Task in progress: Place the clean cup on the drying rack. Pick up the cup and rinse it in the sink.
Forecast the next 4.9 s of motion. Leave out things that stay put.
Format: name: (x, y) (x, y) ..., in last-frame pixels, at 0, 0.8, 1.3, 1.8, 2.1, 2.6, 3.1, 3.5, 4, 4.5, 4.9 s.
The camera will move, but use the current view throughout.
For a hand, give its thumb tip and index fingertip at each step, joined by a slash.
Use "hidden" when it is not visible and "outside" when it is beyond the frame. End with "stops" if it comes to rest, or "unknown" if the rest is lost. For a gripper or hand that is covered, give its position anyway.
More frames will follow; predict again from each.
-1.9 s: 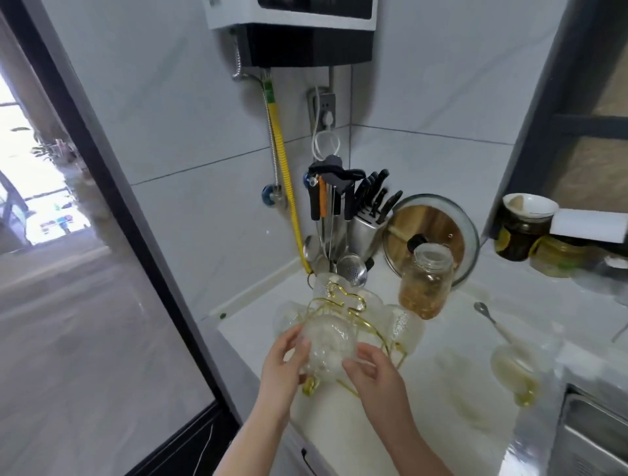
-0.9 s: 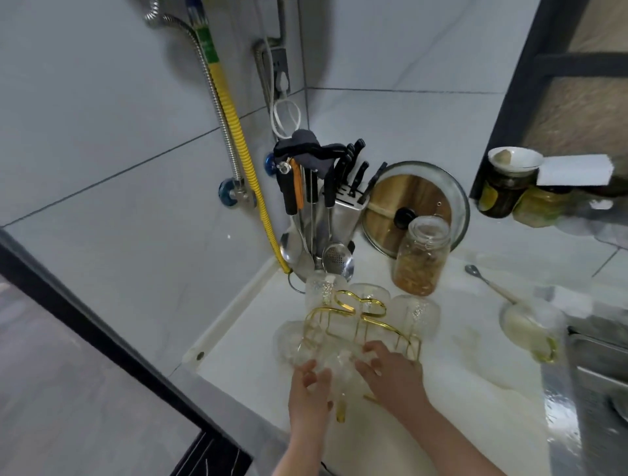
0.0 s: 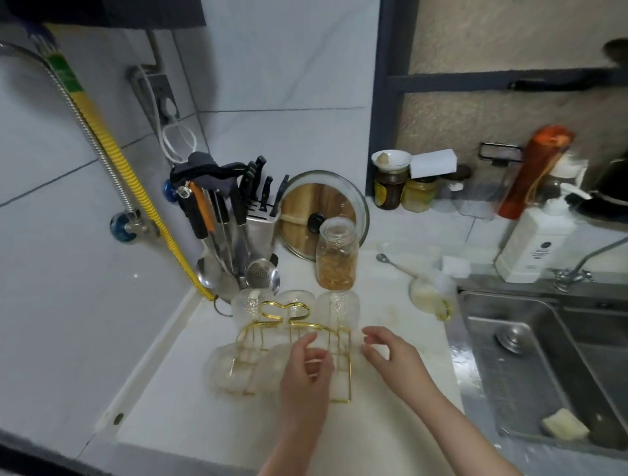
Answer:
textured glass cup with yellow handle: (433, 294) (434, 289) (440, 293) (528, 325) (624, 364) outside outside outside outside outside outside
left hand: (327, 356)/(320, 335) (428, 298)/(413, 280) (439, 296)/(422, 284) (554, 347)/(512, 295) outside/(615, 321) outside outside outside outside outside outside
right hand: (361, 348)/(360, 331) (446, 301)/(447, 300) (457, 303)/(454, 302) (566, 354)/(566, 341) outside outside outside outside outside outside outside

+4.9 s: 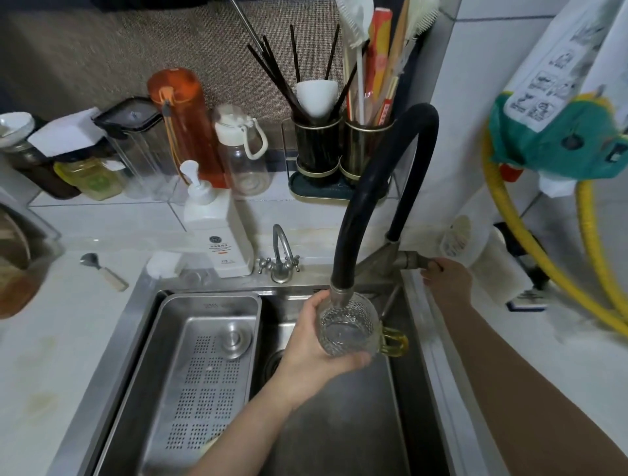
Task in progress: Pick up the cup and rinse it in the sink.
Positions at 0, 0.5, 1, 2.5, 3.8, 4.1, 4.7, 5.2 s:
textured glass cup with yellow handle: (349, 328) (346, 329) (321, 326) (330, 325) (335, 330) (319, 333) (325, 339) (351, 335)
left hand: (371, 362)/(338, 295) (366, 363)/(335, 296) (340, 352)/(315, 293) (328, 342)/(317, 290) (351, 348)/(331, 297) (329, 326)/(316, 298) (319, 319)/(320, 319) (356, 304)/(350, 300)
right hand: (433, 270)/(424, 269) (433, 266)/(426, 266) (352, 336)/(352, 309) (330, 337)/(343, 305) (359, 311)/(348, 309) (326, 317)/(331, 303) (320, 309)/(323, 297) (363, 307)/(354, 301)

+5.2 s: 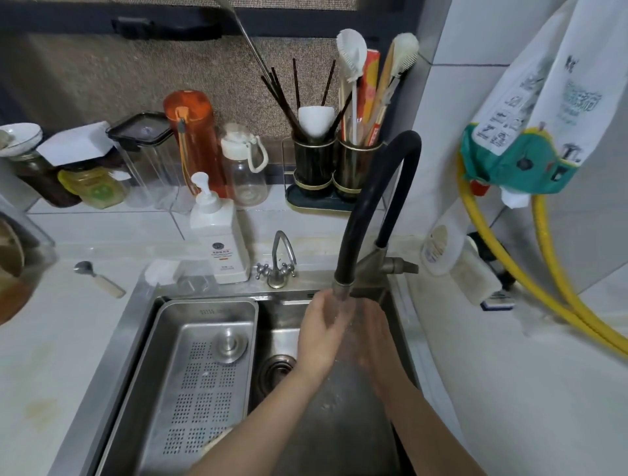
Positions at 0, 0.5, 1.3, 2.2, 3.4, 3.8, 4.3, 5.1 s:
textured glass cup with yellow handle: (348, 329) (324, 329) (329, 332) (319, 329) (326, 310) (323, 315) (313, 311) (319, 314)
left hand: (353, 300)/(347, 298) (322, 293)/(313, 299) (321, 295)/(318, 289) (326, 326)/(320, 295) (322, 294)/(317, 283) (318, 290)/(328, 293) (297, 280)/(314, 290) (303, 287)/(320, 297)
right hand: (358, 303)/(349, 300) (325, 305)/(327, 304) (343, 309)/(333, 301) (342, 327)/(333, 297) (314, 333)/(300, 313) (318, 337)/(298, 306) (299, 324)/(286, 314) (307, 333)/(294, 323)

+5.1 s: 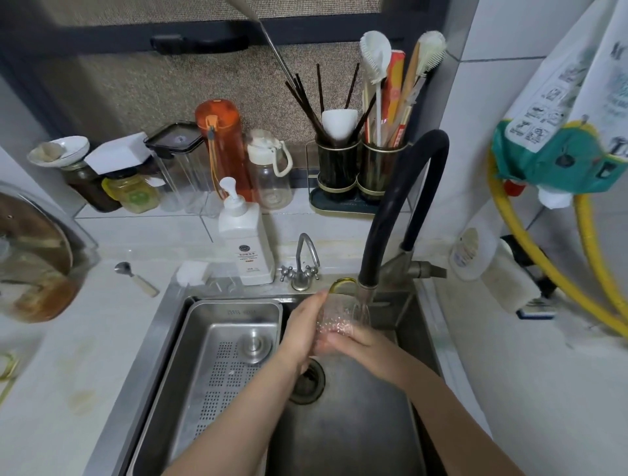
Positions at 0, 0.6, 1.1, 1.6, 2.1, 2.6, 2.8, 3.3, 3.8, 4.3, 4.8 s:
textured glass cup with yellow handle: (342, 317) (347, 329) (341, 330) (342, 333) (328, 333) (335, 335) (351, 345) (350, 381) (350, 373) (364, 324) (353, 327)
left hand: (327, 289)/(344, 300) (337, 299)/(338, 295) (344, 311)/(335, 291) (340, 295)/(354, 310) (321, 298)/(326, 310) (320, 302)/(325, 299) (320, 320)/(318, 322) (321, 362)/(322, 375) (319, 353)/(319, 363) (335, 319)/(337, 310) (318, 321)/(322, 314)
right hand: (330, 336)/(317, 325) (331, 336)/(323, 335) (345, 314)/(330, 312) (349, 324)/(340, 335) (349, 327)/(339, 326) (351, 326)/(344, 317) (347, 339)/(339, 335) (350, 365)/(353, 362) (346, 372)/(350, 348) (358, 353)/(370, 306) (347, 348)/(356, 304)

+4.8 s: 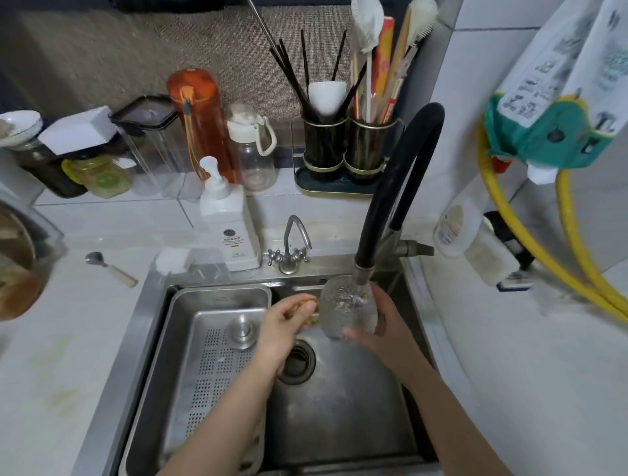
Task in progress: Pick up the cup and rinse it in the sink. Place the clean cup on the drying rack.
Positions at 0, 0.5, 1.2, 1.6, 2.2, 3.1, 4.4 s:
textured glass cup with yellow handle: (348, 308) (347, 314) (363, 302) (377, 301) (369, 302) (338, 378) outside
metal faucet handle: (421, 248) (421, 248) (421, 248) (425, 248) (421, 249) (412, 279) hidden
left hand: (312, 304)/(316, 297) (315, 301)/(325, 297) (351, 302)/(342, 296) (366, 303)/(352, 297) (361, 307)/(342, 297) (328, 370)/(319, 337) outside
right hand: (343, 330)/(351, 286) (339, 319)/(354, 286) (389, 278)/(380, 284) (405, 273)/(416, 254) (400, 276)/(404, 253) (340, 387)/(353, 363) outside

